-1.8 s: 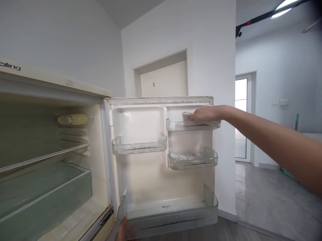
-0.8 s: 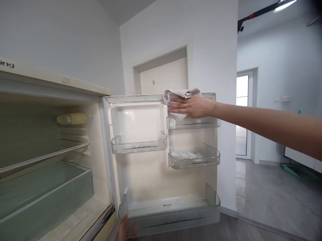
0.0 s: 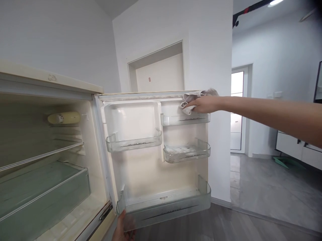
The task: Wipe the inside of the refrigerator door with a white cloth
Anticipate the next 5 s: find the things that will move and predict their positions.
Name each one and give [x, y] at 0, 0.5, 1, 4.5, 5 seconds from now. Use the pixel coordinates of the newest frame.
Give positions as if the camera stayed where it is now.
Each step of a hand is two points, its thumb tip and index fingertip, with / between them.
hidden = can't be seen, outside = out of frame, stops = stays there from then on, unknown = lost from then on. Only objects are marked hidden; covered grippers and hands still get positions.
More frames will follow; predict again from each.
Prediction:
white cloth: hidden hidden hidden [204, 149] [167, 136]

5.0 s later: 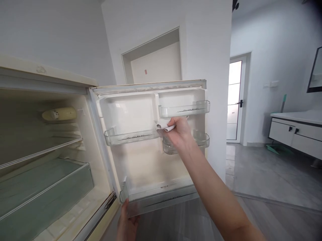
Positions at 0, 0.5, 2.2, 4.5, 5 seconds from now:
white cloth: [165, 127] [182, 123] [177, 132] hidden [175, 127]
right hand: [170, 123]/[175, 119] [192, 116]/[195, 110] [180, 126]/[175, 126] unknown

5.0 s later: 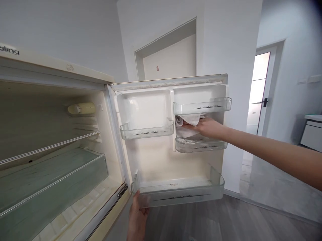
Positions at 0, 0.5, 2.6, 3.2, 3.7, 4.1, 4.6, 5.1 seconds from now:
white cloth: [188, 125] [206, 121] [295, 130] [230, 140] [179, 152] [192, 171] [210, 161] [208, 163]
right hand: [200, 126]/[184, 125] [211, 130]/[212, 131] [316, 141]/outside [220, 152]/[228, 140] [169, 166]/[163, 156] [198, 161]/[194, 157] [224, 151]/[214, 143] [216, 155]/[219, 150]

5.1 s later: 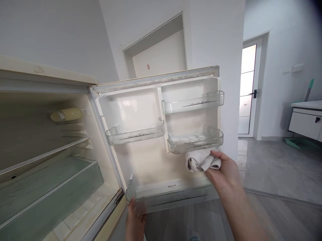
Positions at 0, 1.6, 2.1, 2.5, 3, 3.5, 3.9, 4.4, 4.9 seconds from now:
white cloth: [202, 161] [171, 157] [147, 160] [129, 155] [146, 169] [139, 149] [151, 144] [155, 146] [151, 146]
refrigerator door: [164, 141] [168, 137] stops
right hand: [210, 152]/[212, 147] [180, 149]/[179, 142] [152, 153]/[151, 150] [118, 165]/[121, 149] [151, 159]/[149, 158] [128, 160]/[124, 147] [146, 152]/[139, 140] [159, 157]/[149, 150] [156, 151]/[152, 139]

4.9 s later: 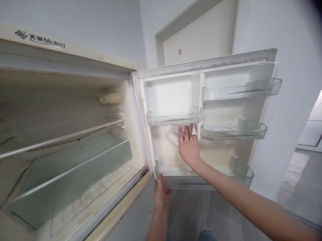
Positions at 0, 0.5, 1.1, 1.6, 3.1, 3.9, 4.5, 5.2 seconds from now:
white cloth: [179, 135] [185, 136] [175, 136] [181, 146] [183, 142] [205, 143] [185, 152] [166, 149]
refrigerator door: [198, 128] [197, 128] [197, 126] [195, 127] [189, 128] [192, 126] stops
left hand: [161, 174]/[163, 174] [160, 174]/[162, 174] [161, 174]/[162, 173] [162, 173]/[162, 173] [167, 170]/[165, 171] [165, 171]/[165, 173] stops
right hand: [184, 140]/[181, 127] [189, 146]/[184, 135] [170, 147]/[169, 131] [180, 161]/[178, 144] [186, 151]/[180, 138] [216, 146]/[202, 140] [190, 156]/[179, 153] [164, 155]/[158, 148]

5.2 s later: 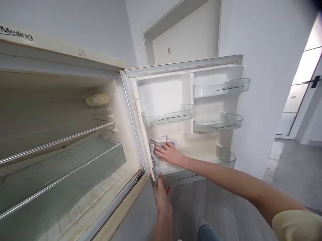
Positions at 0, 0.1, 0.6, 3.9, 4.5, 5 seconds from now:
white cloth: [162, 149] [162, 150] [172, 160] hidden [158, 173] [177, 170]
left hand: [160, 173]/[161, 173] [160, 173]/[161, 173] [160, 173]/[161, 172] [163, 188]/[153, 177] [166, 189]/[155, 178] [159, 185]/[153, 174]
right hand: [160, 155]/[154, 148] [162, 158]/[156, 154] [175, 166]/[174, 167] unknown

